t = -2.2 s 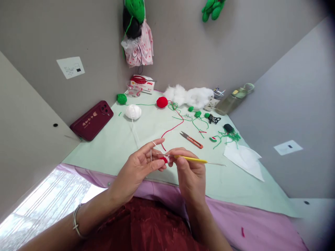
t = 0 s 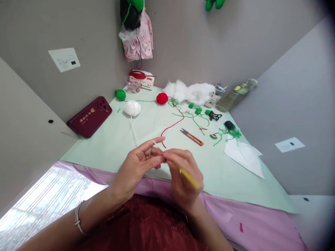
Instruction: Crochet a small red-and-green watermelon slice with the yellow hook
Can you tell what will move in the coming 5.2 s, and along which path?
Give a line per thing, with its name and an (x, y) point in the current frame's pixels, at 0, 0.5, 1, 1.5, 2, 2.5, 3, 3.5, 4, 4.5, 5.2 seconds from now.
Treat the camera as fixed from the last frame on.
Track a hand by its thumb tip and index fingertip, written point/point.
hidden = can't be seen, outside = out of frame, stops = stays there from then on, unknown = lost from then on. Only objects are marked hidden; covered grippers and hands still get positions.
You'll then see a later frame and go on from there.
yellow crochet hook: (189, 178) (195, 156) (196, 173) (191, 161) (192, 158) (197, 172) (192, 183) (192, 160) (193, 158) (207, 161) (205, 161)
left hand: (166, 155)/(166, 139) (166, 154)/(166, 141) (164, 155)/(163, 139) (165, 155)/(165, 139) (163, 152)/(165, 140) (162, 154)/(163, 140) (164, 156)/(161, 139) (166, 154)/(164, 136) (166, 152)/(166, 139) (164, 150)/(166, 148) (166, 151)/(166, 152)
right hand: (169, 161)/(162, 155) (178, 153)/(170, 153) (175, 164)/(165, 161) (175, 155)/(166, 155) (177, 153)/(169, 154) (176, 164)/(166, 161) (171, 167)/(162, 161) (175, 155)/(166, 155) (179, 153)/(171, 152) (191, 157)/(181, 158) (187, 156)/(179, 157)

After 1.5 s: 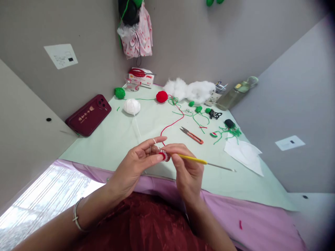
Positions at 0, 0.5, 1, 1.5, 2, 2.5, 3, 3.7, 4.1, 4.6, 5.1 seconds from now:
yellow crochet hook: (192, 159) (192, 156) (197, 170) (193, 182) (192, 158) (193, 156) (207, 159) (206, 159) (209, 160) (211, 161) (208, 161)
left hand: (165, 153)/(165, 137) (163, 150)/(165, 138) (162, 152)/(162, 138) (163, 154)/(161, 137) (166, 152)/(164, 134) (166, 150)/(166, 137) (164, 148)/(166, 146) (166, 149)/(166, 151) (169, 149)/(167, 152) (171, 149)/(169, 153) (171, 150)/(167, 154)
right hand: (175, 153)/(166, 153) (177, 151)/(169, 152) (176, 162)/(166, 159) (171, 165)/(162, 159) (175, 153)/(166, 153) (179, 151)/(171, 150) (191, 155)/(181, 156) stops

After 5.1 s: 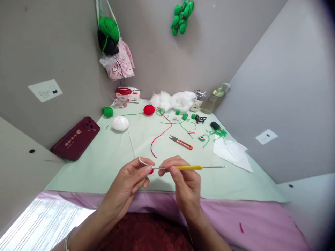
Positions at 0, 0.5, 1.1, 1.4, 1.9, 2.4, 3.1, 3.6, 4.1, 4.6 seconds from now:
yellow crochet hook: (187, 168) (182, 161) (190, 174) (184, 179) (185, 180) (180, 186) (185, 176) (189, 176) (187, 182) (180, 187)
left hand: (155, 163)/(153, 167) (156, 167)/(153, 169) (151, 166)/(148, 171) (151, 166)/(147, 171) (152, 166)/(147, 171) (153, 168)/(149, 173) (156, 171)/(154, 176) (154, 166)/(151, 173) (155, 169)/(150, 174) (157, 170)/(154, 152)
right hand: (172, 166)/(163, 169) (171, 160)/(165, 162) (172, 169)/(163, 169) (165, 173)/(156, 172) (166, 175)/(157, 173) (163, 176)/(153, 175) (167, 170)/(158, 169) (171, 172)/(161, 172) (168, 176)/(159, 176) (163, 175)/(154, 172)

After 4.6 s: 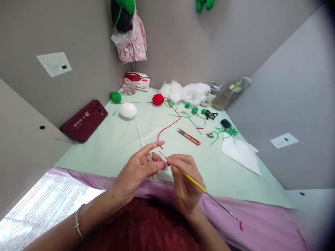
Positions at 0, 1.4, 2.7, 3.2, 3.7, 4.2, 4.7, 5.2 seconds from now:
yellow crochet hook: (193, 181) (197, 152) (197, 164) (187, 161) (189, 156) (190, 150) (169, 190) (180, 179)
red-and-white crochet piece: (164, 165) (163, 159) (156, 156) (158, 159) (159, 163) (160, 162) (158, 160) (156, 158)
left hand: (168, 161)/(164, 142) (164, 154)/(162, 138) (160, 153)/(164, 144) (163, 157)/(161, 138) (165, 163)/(164, 141) (162, 157)/(164, 143) stops
right hand: (173, 166)/(166, 163) (184, 150)/(177, 154) (175, 159)/(166, 156) (171, 157)/(165, 156) (175, 154)/(169, 157) (181, 149)/(174, 155) (165, 167)/(154, 162) (163, 162)/(156, 155)

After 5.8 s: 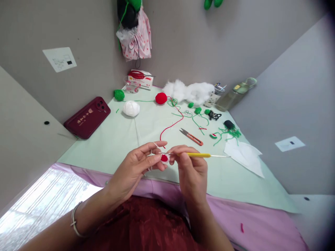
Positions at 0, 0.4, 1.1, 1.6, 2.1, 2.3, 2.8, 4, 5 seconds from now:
yellow crochet hook: (197, 155) (201, 155) (199, 159) (201, 158) (192, 169) (189, 178) (191, 164) (204, 166) (180, 201)
left hand: (164, 153)/(167, 143) (162, 152)/(166, 144) (163, 152)/(164, 141) (162, 152)/(163, 139) (165, 156)/(165, 141) (163, 153)/(165, 143) (165, 158)/(165, 141) (163, 156)/(164, 144) (162, 157)/(161, 141)
right hand: (181, 152)/(174, 154) (187, 154)/(177, 157) (181, 156)/(173, 156) (186, 156)/(179, 159) (168, 161)/(161, 157) (171, 162)/(164, 156) (173, 158)/(167, 157) (184, 161)/(175, 161) (164, 172)/(158, 166)

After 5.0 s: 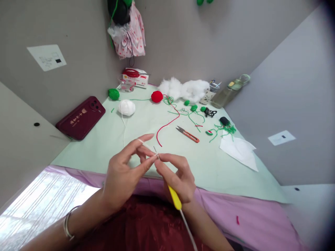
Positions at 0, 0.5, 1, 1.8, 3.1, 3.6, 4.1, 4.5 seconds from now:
yellow crochet hook: (175, 197) (192, 160) (192, 150) (188, 152) (209, 157) (200, 156) (190, 154) (182, 153)
red-and-white crochet piece: (157, 158) (157, 161) (155, 164) (170, 163) (202, 177) (192, 180) (181, 183) (171, 186)
green yarn strand: (169, 100) (169, 100) (169, 100) (169, 100) (173, 104) (171, 120) (169, 133) (167, 149)
left hand: (157, 155)/(155, 139) (159, 156)/(159, 138) (161, 165)/(168, 144) (170, 167)/(170, 149) (177, 106)/(175, 102) (158, 143)/(153, 147) (153, 152)/(156, 153) (160, 127)/(166, 156)
right hand: (159, 169)/(152, 164) (174, 156)/(167, 158) (183, 149)/(176, 155) (185, 153)/(178, 158) (209, 160)/(198, 168) unknown

